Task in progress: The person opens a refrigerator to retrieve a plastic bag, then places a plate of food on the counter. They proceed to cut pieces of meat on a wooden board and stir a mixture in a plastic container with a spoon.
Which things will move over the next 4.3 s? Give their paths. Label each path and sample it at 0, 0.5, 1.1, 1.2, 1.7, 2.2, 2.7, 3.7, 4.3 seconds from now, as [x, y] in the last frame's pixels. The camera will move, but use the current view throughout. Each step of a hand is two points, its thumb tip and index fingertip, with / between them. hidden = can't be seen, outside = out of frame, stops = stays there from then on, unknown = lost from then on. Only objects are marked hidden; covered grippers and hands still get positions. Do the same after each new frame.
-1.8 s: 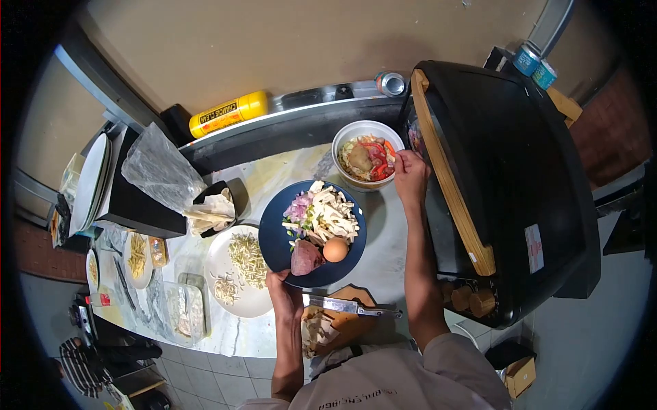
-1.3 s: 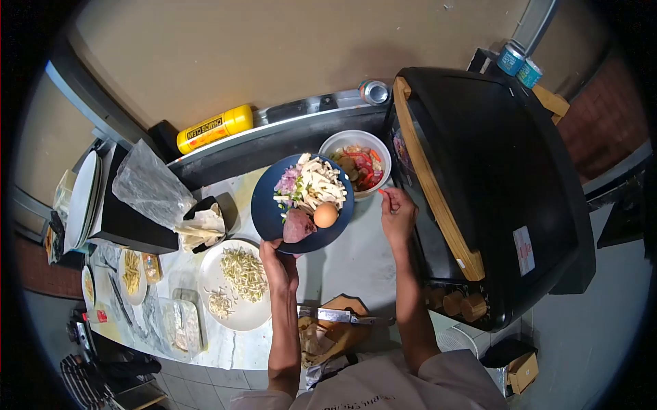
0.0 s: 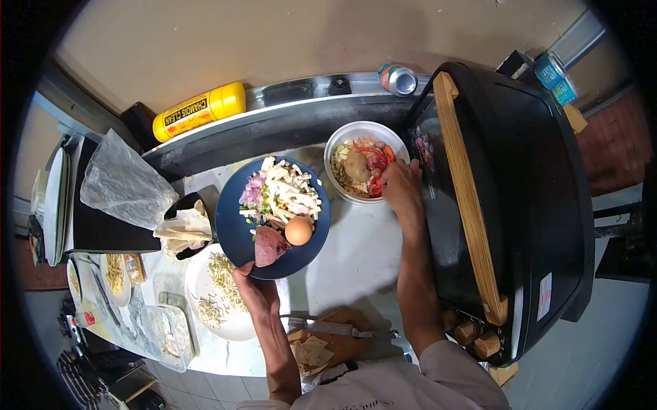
dark blue plate of ingredients: [273, 217] [270, 220] [276, 219] [279, 218] [319, 177] [343, 160] [362, 156] [368, 158] [369, 159]
red chili pepper: [382, 180] [376, 176] [382, 171] [383, 170] [392, 185] [400, 190] hidden hidden [344, 330]
left hand: [245, 263]/[250, 247] [244, 264]/[247, 250] [247, 264]/[251, 249] [248, 261]/[253, 247] [283, 211]/[289, 199] [307, 189]/[312, 174] [321, 177]/[326, 161] [325, 169]/[326, 158] [328, 344]/[323, 317]
right hand: [388, 182]/[385, 180] [386, 185]/[383, 179] [384, 175]/[384, 169] [387, 174]/[384, 168] [400, 188]/[393, 177] [397, 191]/[396, 187] [396, 198]/[400, 173] [401, 196]/[405, 180] [345, 328]/[337, 324]

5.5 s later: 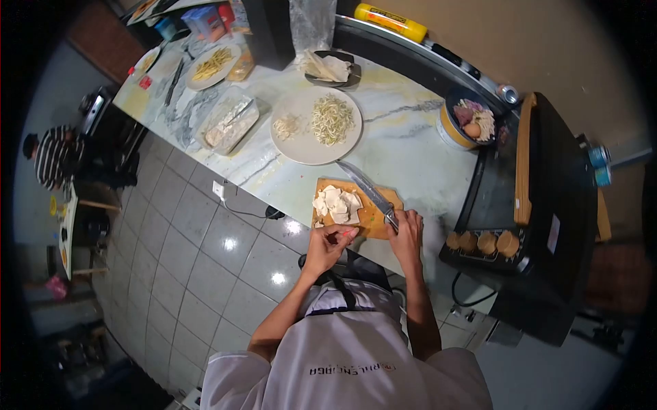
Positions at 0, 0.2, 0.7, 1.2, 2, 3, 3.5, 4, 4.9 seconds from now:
red chili pepper: [346, 235] [356, 226] [366, 222] [376, 214] stops
kitchen knife: [374, 197] [373, 193] [379, 202] [387, 206] [382, 200] [371, 203] stops
left hand: [354, 234]/[354, 232] [359, 225]/[358, 224] [361, 225]/[361, 220] [378, 219]/[377, 213] [368, 224]/[376, 211] stops
right hand: [391, 226]/[397, 215] [390, 221]/[397, 214] [394, 226]/[400, 227] [398, 232]/[398, 243] [395, 225]/[393, 236] [389, 227]/[389, 240] stops

